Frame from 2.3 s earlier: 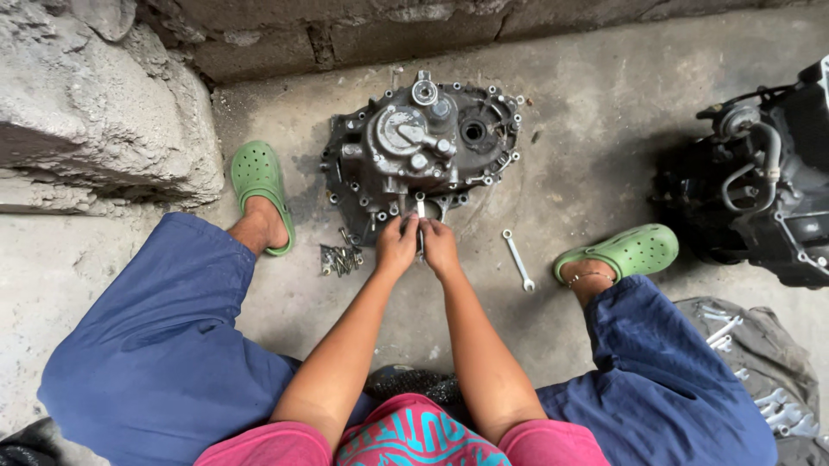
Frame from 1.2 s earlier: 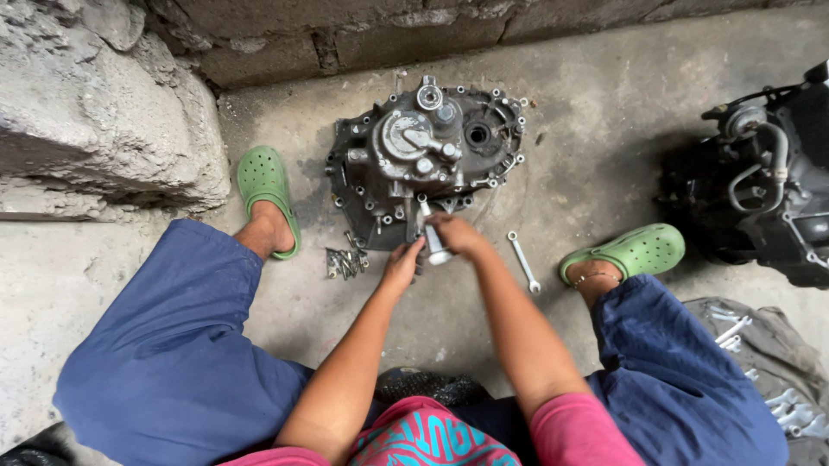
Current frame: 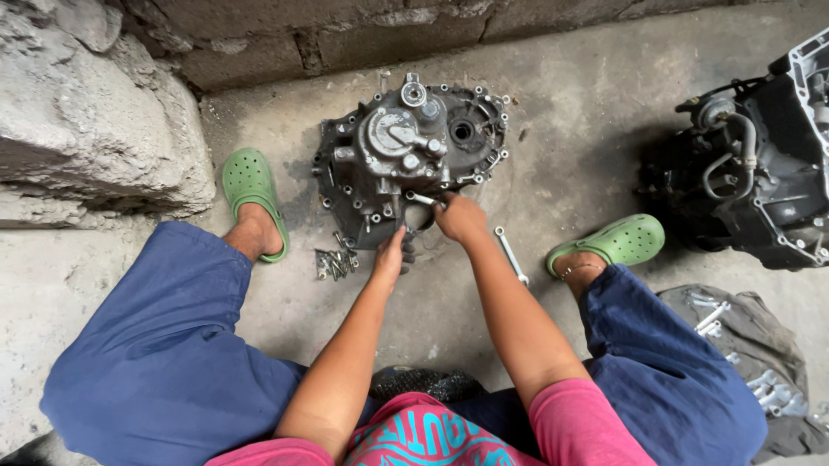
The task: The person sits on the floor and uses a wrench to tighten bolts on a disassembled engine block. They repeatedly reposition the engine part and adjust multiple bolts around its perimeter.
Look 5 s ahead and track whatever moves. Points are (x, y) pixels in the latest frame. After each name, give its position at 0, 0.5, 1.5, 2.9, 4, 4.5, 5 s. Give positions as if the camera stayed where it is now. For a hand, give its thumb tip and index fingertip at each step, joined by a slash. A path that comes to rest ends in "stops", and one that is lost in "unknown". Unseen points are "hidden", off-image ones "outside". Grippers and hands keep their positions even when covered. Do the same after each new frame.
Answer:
silver combination wrench: (435, 205) (424, 216) (428, 216) (413, 223) (398, 228) (431, 211) (407, 228)
left hand: (406, 216)/(417, 230) (411, 217)/(419, 228) (401, 206)/(409, 217) (349, 153)/(329, 152) (400, 110)/(374, 93) (396, 121)/(370, 105) (392, 119)/(370, 105)
right hand: (431, 202)/(441, 196) (418, 209)/(422, 216) (421, 210)/(427, 214) (403, 215)/(407, 223) (394, 216)/(382, 221) (424, 208)/(431, 209) (407, 223)/(406, 226)

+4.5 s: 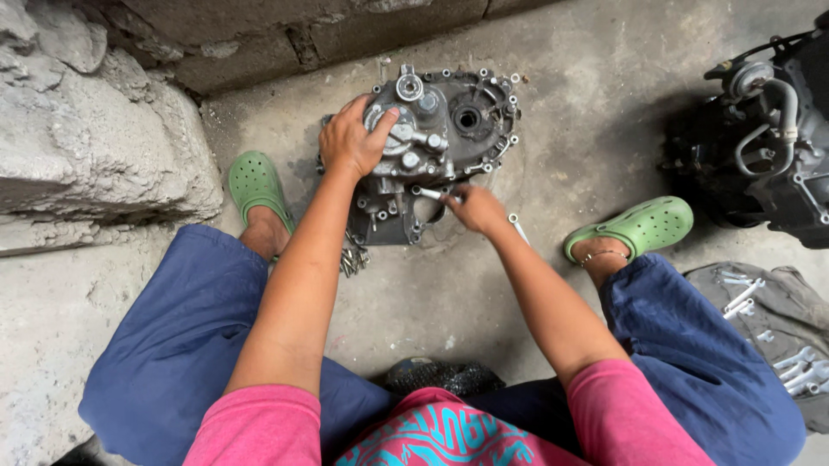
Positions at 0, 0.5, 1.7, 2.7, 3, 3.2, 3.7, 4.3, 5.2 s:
silver combination wrench: (443, 198) (420, 218) (417, 210) (424, 206) (435, 214) (447, 230) (381, 250) (437, 262) (456, 285)
left hand: (399, 110)/(373, 94) (396, 107)/(373, 94) (392, 108)/(370, 95) (399, 108)/(370, 91) (403, 109)/(372, 92) (408, 106)/(377, 91) (415, 105)/(382, 88) (390, 95)/(369, 76) (329, 123)/(301, 118)
right hand: (435, 196)/(443, 196) (419, 211)/(418, 215) (407, 194)/(419, 190) (415, 180)/(420, 176) (432, 193)/(433, 190) (424, 232)/(421, 235) (362, 266)/(359, 267) (421, 266)/(436, 263) (475, 128)/(490, 123)

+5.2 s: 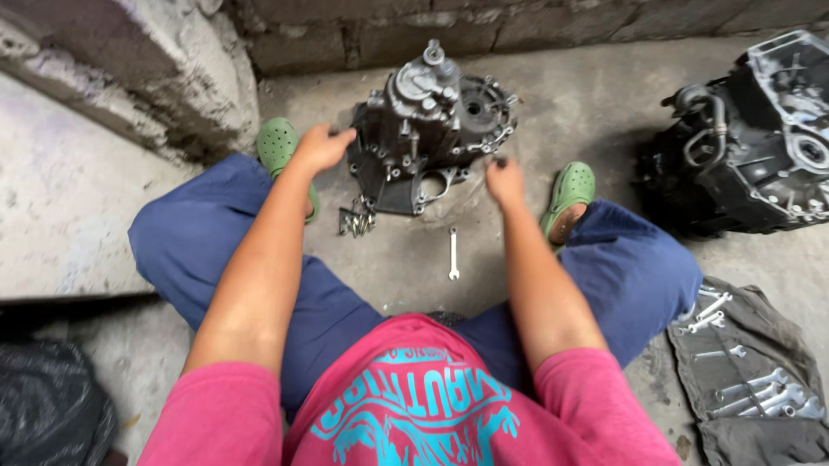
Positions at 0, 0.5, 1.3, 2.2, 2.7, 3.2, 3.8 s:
bunch of metal bolts: (356, 219) (356, 219) (356, 219) (356, 219) (373, 257) (358, 232) (368, 251)
left hand: (362, 121)/(338, 120) (416, 145)/(366, 115) (449, 137)/(388, 131) (348, 150)/(324, 165) (391, 279)/(380, 239) (365, 228)/(344, 223) (364, 267)/(366, 282)
right hand: (482, 149)/(494, 149) (483, 119)/(499, 104) (448, 101)/(482, 91) (432, 83)/(466, 65) (437, 89)/(470, 70) (405, 63)/(436, 35) (381, 259)/(385, 245)

